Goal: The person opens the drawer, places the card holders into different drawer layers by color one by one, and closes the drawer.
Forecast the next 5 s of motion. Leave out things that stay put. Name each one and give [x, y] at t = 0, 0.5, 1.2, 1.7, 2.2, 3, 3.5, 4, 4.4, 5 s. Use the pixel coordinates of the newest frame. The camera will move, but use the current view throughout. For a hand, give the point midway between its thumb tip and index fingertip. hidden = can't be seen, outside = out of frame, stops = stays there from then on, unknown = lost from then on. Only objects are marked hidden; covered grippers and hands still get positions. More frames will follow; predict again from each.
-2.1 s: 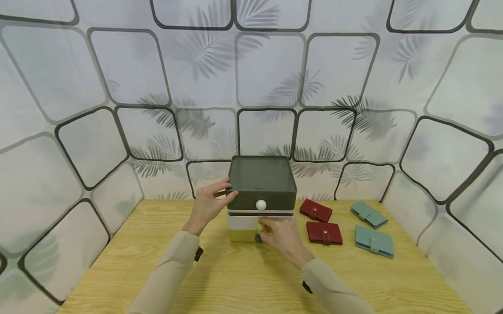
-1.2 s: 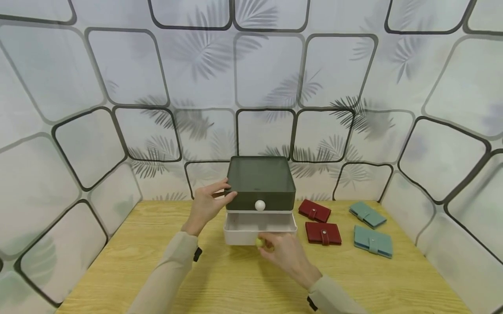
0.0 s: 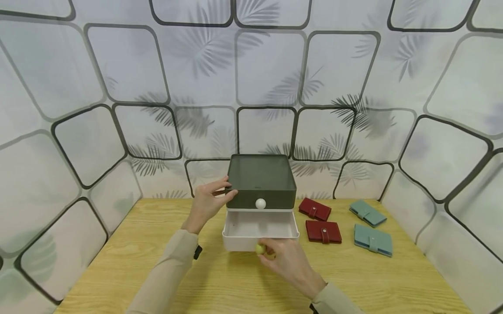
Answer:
right hand: [258, 250] [260, 251] [259, 252] [259, 253] [259, 253] [292, 222] [306, 222] [317, 230] [321, 233] [320, 238]

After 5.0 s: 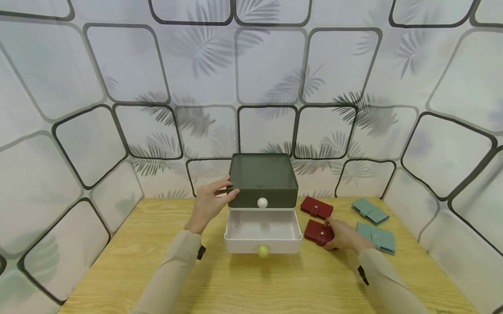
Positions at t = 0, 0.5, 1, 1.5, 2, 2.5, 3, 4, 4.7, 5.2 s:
red card holder: [321, 233] [320, 233] [320, 234] [320, 225] [319, 217] [317, 215] [306, 219] [276, 222] [267, 226] [269, 231]
right hand: [323, 236] [322, 236] [322, 236] [322, 226] [322, 220] [319, 218] [308, 221] [277, 224] [269, 226] [270, 225]

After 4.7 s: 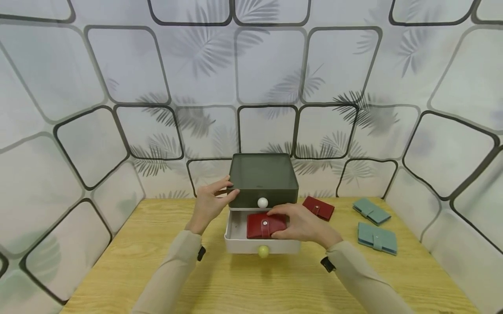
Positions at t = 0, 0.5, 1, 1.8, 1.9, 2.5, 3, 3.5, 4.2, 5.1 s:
right hand: [269, 226] [270, 224] [281, 215] [299, 213] [300, 213] [313, 209] [317, 209] [323, 213] [321, 216] [319, 217]

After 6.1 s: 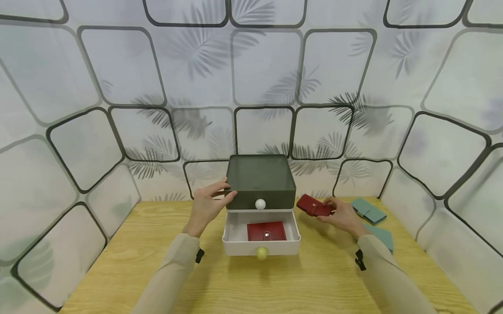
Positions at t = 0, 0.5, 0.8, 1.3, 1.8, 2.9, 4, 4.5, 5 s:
red card holder: [314, 208] [316, 207] [318, 207] [322, 207] [319, 211] [296, 217] [266, 225] [264, 221] [265, 218]
right hand: [319, 213] [322, 213] [324, 212] [328, 212] [326, 215] [305, 218] [273, 227] [274, 223] [279, 218]

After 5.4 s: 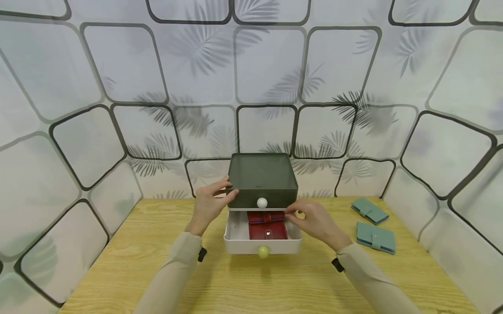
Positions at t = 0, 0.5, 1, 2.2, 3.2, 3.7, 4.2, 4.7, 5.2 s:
white drawer with yellow knob: [263, 240] [263, 240] [263, 240] [263, 239] [261, 226] [258, 220] [258, 217] stops
right hand: [285, 216] [284, 223] [273, 237] [261, 254] [260, 236] [260, 226] [259, 225] [261, 224] [262, 236]

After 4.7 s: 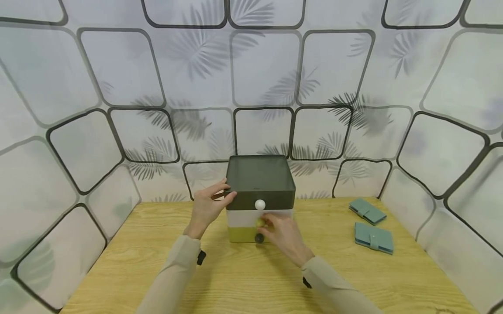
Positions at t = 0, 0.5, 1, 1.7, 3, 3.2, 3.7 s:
yellow-green drawer with dark knob: [255, 235] [255, 235] [255, 235] [255, 234] [259, 243] [259, 244] [260, 248]
right hand: [259, 226] [260, 237] [257, 242] [257, 241] [258, 253] [258, 257] [259, 265]

